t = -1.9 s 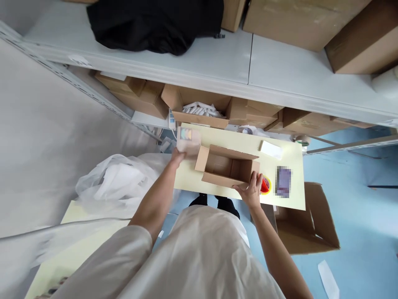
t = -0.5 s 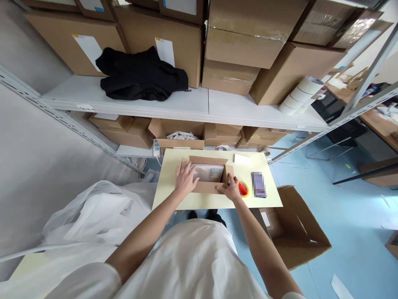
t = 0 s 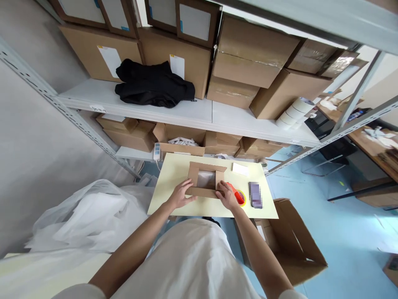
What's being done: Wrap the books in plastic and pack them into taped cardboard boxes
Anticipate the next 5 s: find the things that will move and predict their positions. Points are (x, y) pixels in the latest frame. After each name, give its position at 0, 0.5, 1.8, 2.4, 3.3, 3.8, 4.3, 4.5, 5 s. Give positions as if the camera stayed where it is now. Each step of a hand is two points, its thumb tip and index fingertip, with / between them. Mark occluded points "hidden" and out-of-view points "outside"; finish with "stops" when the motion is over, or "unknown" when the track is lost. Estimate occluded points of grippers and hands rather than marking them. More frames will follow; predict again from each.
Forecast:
blue and orange tape dispenser: (238, 196) (238, 196) (236, 192) (223, 167) (219, 173) (222, 176) (221, 177) (221, 176) (234, 180)
left hand: (196, 198)/(194, 184) (189, 184)/(189, 176) (207, 191)/(201, 177) (207, 191)/(201, 178) (205, 173)/(204, 176) (185, 180)/(185, 183) (188, 181)/(184, 181) (207, 191)/(195, 172) (207, 193)/(195, 172)
right hand: (219, 192)/(218, 183) (225, 189)/(222, 185) (230, 202)/(233, 199) (224, 162)/(232, 169) (220, 167)/(225, 176) (222, 171)/(228, 178) (222, 172)/(228, 178) (221, 172)/(227, 178) (235, 176)/(240, 182)

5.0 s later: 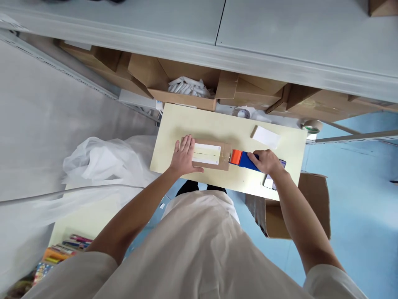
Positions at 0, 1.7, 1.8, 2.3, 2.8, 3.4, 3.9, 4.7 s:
small cardboard box: (207, 154) hidden (187, 148) (191, 146) (201, 152) (201, 146) (214, 145) (228, 155)
blue and orange tape dispenser: (245, 159) (243, 165) (242, 166) (239, 167) (239, 167) (240, 165) (253, 165) (245, 178)
right hand: (250, 153)/(255, 161) (235, 173)/(241, 163) (226, 173)/(234, 159) (209, 161)/(216, 147) (217, 156)/(220, 153) (236, 171)/(240, 168) (256, 169)/(250, 172) (250, 175)/(242, 184)

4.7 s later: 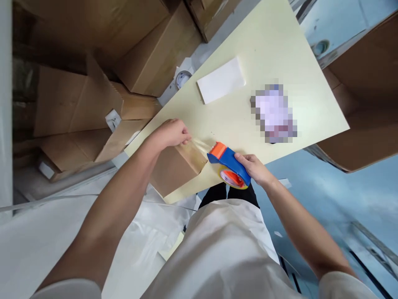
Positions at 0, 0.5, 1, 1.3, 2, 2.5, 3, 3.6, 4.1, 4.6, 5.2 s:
small cardboard box: (176, 169) (172, 177) (169, 176) (167, 176) (168, 166) (170, 164) (163, 157) (153, 156) (155, 156) (166, 161) (167, 161)
blue and orange tape dispenser: (229, 165) (215, 184) (210, 190) (200, 165) (186, 146) (221, 193) (202, 154) (194, 149) (199, 172) (188, 140) (222, 191)
left hand: (192, 141)/(187, 145) (188, 152)/(188, 148) unknown
right hand: (234, 154)/(236, 171) (220, 173)/(215, 183) (214, 176)/(208, 179) (204, 150)/(197, 156) (191, 152)/(192, 133) (227, 203)/(224, 179) (209, 168)/(209, 146) (203, 162)/(199, 139) (204, 183)/(207, 158) (196, 149)/(189, 130) (233, 200)/(225, 179)

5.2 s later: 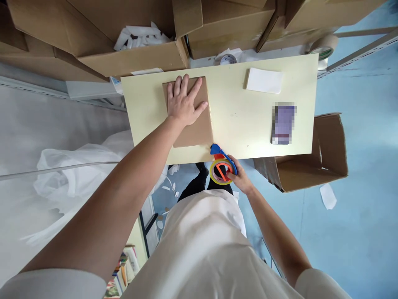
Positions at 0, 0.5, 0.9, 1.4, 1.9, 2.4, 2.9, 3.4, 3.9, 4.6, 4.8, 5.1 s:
small cardboard box: (188, 113) (182, 110) (178, 109) (178, 109) (180, 111) (188, 121) (187, 123) (187, 125) (195, 134) (201, 127) stops
blue and orange tape dispenser: (222, 165) (229, 118) (225, 113) (222, 153) (226, 150) (282, 59) hidden hidden hidden hidden hidden hidden
left hand: (206, 105)/(201, 79) (187, 106)/(165, 84) (208, 105)/(201, 81) (208, 106)/(201, 82) (186, 108)/(167, 79) (190, 125)/(168, 100) (178, 141)/(150, 125) (179, 154)/(166, 136) (164, 145)/(161, 132) (174, 138)/(174, 132) (172, 138)/(160, 123) (181, 124)/(173, 106)
right hand: (229, 175)/(228, 156) (235, 130)/(233, 112) (231, 122)/(228, 105) (227, 160)/(215, 145) (240, 162)/(232, 143) (304, 128)/(353, 29) unknown

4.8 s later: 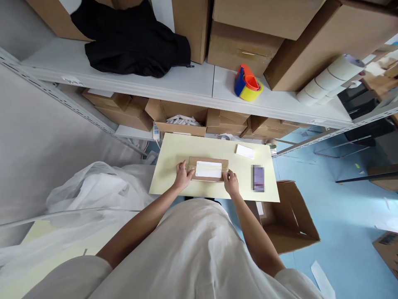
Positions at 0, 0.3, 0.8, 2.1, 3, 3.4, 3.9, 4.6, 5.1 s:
white shipping label: hidden hidden (245, 151) (247, 150) (234, 142) (232, 150) (231, 152) (225, 142) (234, 152)
left hand: (192, 171)/(187, 161) (203, 163)/(202, 153) (232, 153)/(232, 149) (241, 153)/(241, 148) (236, 132)/(226, 121) (240, 144)/(238, 148) (242, 145)/(239, 147) (232, 134)/(229, 135) (236, 149)/(232, 146)
right hand: (225, 173)/(225, 171) (235, 173)/(234, 169) (243, 156)/(240, 151) (243, 153)/(248, 159) (245, 145)/(243, 145) (243, 145)/(240, 147) (246, 146)/(241, 147) (244, 145)/(245, 139) (246, 149)/(246, 143)

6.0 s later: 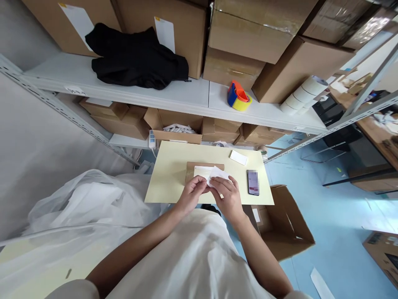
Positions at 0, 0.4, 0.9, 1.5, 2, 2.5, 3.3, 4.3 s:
white shipping label: (215, 175) (197, 178) (198, 178) (207, 185) (230, 164) (223, 170) (218, 173) (207, 173)
label backing paper: hidden hidden hidden (194, 183) (177, 147) (185, 124) hidden hidden
left hand: (208, 182)/(207, 186) (206, 189)/(206, 194) (206, 195)/(206, 201) (184, 180)/(181, 185) (169, 142)/(170, 144) (189, 122)/(186, 120) (207, 172)/(205, 173) (196, 173)/(190, 167)
right hand: (213, 188)/(206, 183) (206, 197)/(203, 191) (208, 197)/(203, 197) (220, 187)/(219, 191) (237, 176)/(237, 180) (229, 176)/(228, 179) (235, 176)/(237, 172) (219, 174)/(219, 177)

